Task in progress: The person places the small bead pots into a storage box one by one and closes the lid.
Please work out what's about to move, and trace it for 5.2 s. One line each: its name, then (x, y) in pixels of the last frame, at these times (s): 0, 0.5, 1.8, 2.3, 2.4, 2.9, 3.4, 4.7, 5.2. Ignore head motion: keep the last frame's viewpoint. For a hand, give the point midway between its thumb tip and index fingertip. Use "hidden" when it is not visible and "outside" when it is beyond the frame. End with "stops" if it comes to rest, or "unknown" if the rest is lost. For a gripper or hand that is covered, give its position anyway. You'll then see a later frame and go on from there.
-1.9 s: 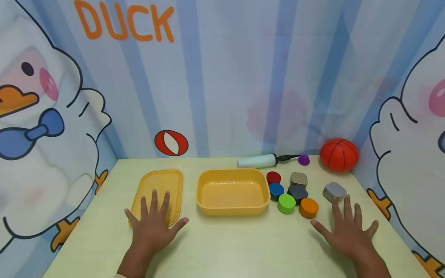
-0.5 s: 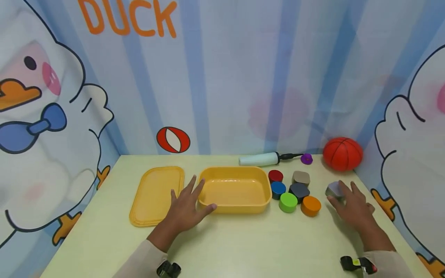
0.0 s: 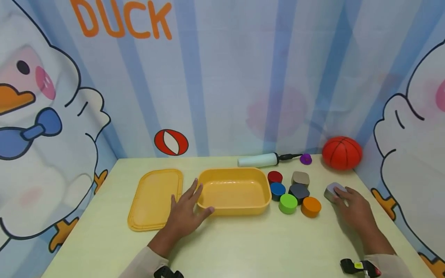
light gray square bead pot: (334, 192) (335, 192) (326, 179) (311, 171) (308, 169) (293, 168) (274, 168) (237, 176) (229, 178)
right hand: (326, 188) (327, 188) (321, 178) (307, 170) (304, 168) (290, 166) (273, 166) (238, 174) (231, 176)

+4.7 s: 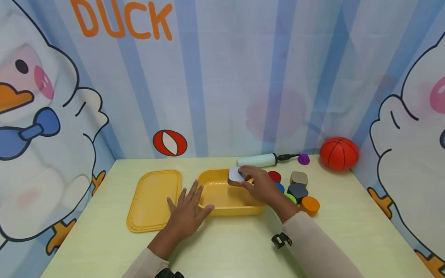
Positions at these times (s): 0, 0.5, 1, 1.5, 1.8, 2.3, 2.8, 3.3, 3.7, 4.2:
light gray square bead pot: (236, 176) (229, 179) (220, 182) (213, 187) (212, 187) (209, 186) stops
right hand: (238, 174) (230, 176) (221, 179) (216, 182) (215, 181) (214, 181) (212, 181) (213, 181) (217, 180) (212, 181)

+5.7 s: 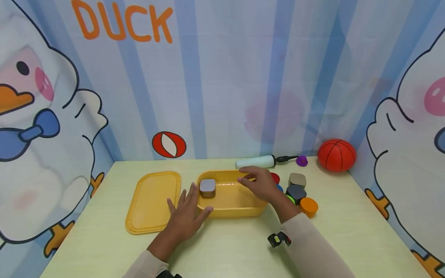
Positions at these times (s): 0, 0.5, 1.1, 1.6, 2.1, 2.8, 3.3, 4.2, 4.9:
tan square bead pot: (298, 180) (298, 180) (298, 180) (298, 180) (298, 180) (296, 180) (297, 180) (302, 178) (299, 168)
right hand: (237, 172) (261, 168) (282, 168) (296, 171) (300, 175) (293, 177) (293, 177) (300, 173) (298, 165)

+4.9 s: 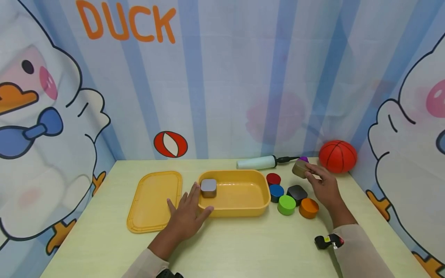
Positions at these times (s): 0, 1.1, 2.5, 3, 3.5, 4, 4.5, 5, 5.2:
tan square bead pot: (300, 168) (264, 172) (229, 186) (223, 193) (218, 197) (215, 199) (210, 198) stops
right hand: (299, 166) (267, 170) (233, 183) (226, 191) (221, 195) (219, 197) (217, 196) stops

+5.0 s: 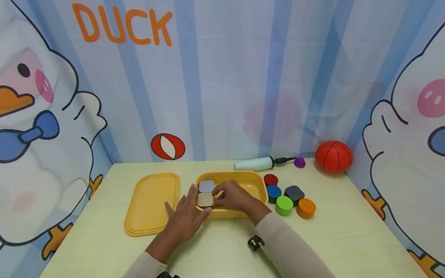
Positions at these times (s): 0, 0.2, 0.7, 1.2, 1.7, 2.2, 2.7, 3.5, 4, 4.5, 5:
right hand: (212, 197) (212, 197) (215, 194) (224, 188) (231, 188) (241, 184) (254, 183) (280, 180) (286, 182) (286, 186) (286, 187)

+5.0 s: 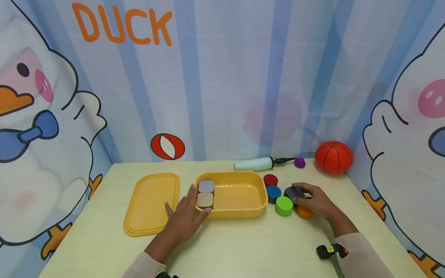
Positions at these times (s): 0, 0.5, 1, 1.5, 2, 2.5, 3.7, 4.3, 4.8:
dark gray square bead pot: (293, 194) (294, 194) (293, 192) (298, 182) (295, 177) (289, 177) (248, 176) (238, 179) (232, 181)
right hand: (286, 188) (286, 188) (287, 184) (292, 175) (290, 173) (284, 174) (247, 174) (237, 176) (231, 178)

